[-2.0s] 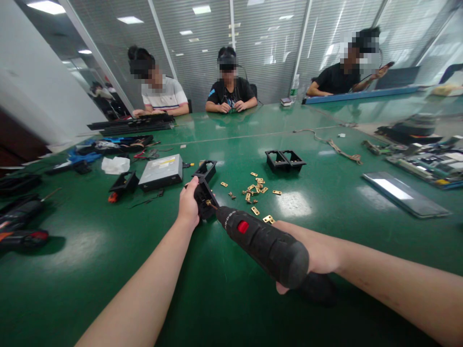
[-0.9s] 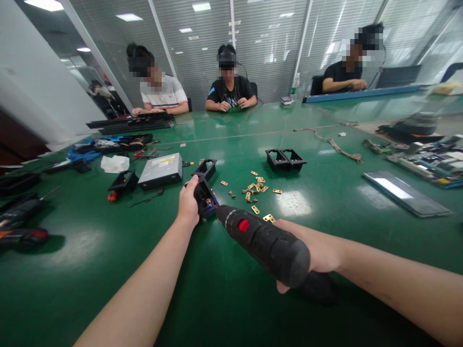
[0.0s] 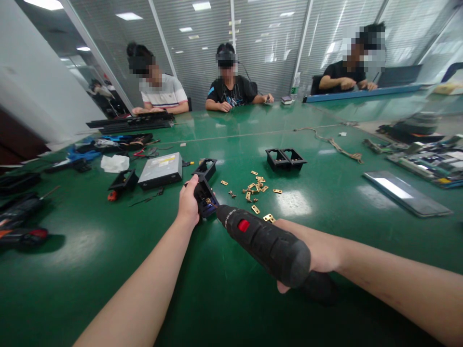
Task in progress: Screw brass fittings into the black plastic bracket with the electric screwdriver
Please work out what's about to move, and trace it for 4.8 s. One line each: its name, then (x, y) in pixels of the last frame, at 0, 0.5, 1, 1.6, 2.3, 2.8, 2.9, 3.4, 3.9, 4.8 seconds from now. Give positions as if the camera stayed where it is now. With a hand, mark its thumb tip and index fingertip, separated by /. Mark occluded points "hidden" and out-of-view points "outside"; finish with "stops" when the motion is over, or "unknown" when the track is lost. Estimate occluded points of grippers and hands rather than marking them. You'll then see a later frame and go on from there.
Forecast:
black electric screwdriver with red switch: (262, 243) (261, 246) (272, 222) (274, 227) (268, 237) (265, 241) (266, 241) (267, 236) (266, 235) (262, 241)
right hand: (282, 324)/(272, 269) (285, 323)/(272, 268) (275, 271)/(257, 244) (266, 264)/(261, 238) (262, 282)/(253, 252) (259, 285)/(252, 256) (260, 285)/(251, 253) (263, 282)/(253, 251) (263, 284)/(253, 257) (273, 325)/(262, 262)

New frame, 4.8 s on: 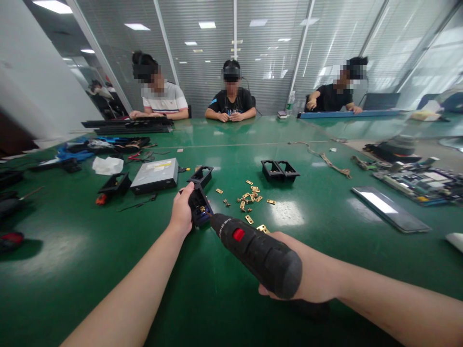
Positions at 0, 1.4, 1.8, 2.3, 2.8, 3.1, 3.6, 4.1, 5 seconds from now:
right hand: (263, 345)/(254, 275) (260, 316)/(259, 278) (258, 319)/(258, 277) (258, 321)/(254, 278) (255, 325)/(257, 277) (260, 311)/(258, 278) (258, 317)/(256, 277) (255, 318)/(250, 278) (257, 315)/(255, 277)

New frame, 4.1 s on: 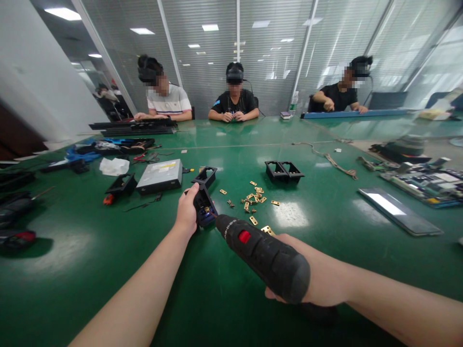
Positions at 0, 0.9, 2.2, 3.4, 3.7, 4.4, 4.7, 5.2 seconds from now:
right hand: (261, 320)/(255, 279) (263, 316)/(261, 278) (268, 315)/(263, 278) (263, 314)/(260, 279) (264, 316)/(263, 279) (272, 320)/(261, 280) (264, 310)/(263, 279) (272, 321)/(264, 278)

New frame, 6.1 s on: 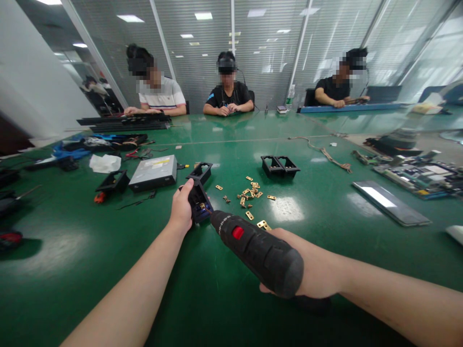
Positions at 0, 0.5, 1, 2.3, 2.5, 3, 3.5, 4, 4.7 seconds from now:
right hand: (267, 306)/(257, 274) (266, 307)/(259, 274) (259, 307)/(260, 274) (259, 307)/(258, 274) (262, 309)/(258, 274) (260, 314)/(258, 275) (260, 310)/(257, 275) (261, 305)/(257, 273) (262, 311)/(253, 274)

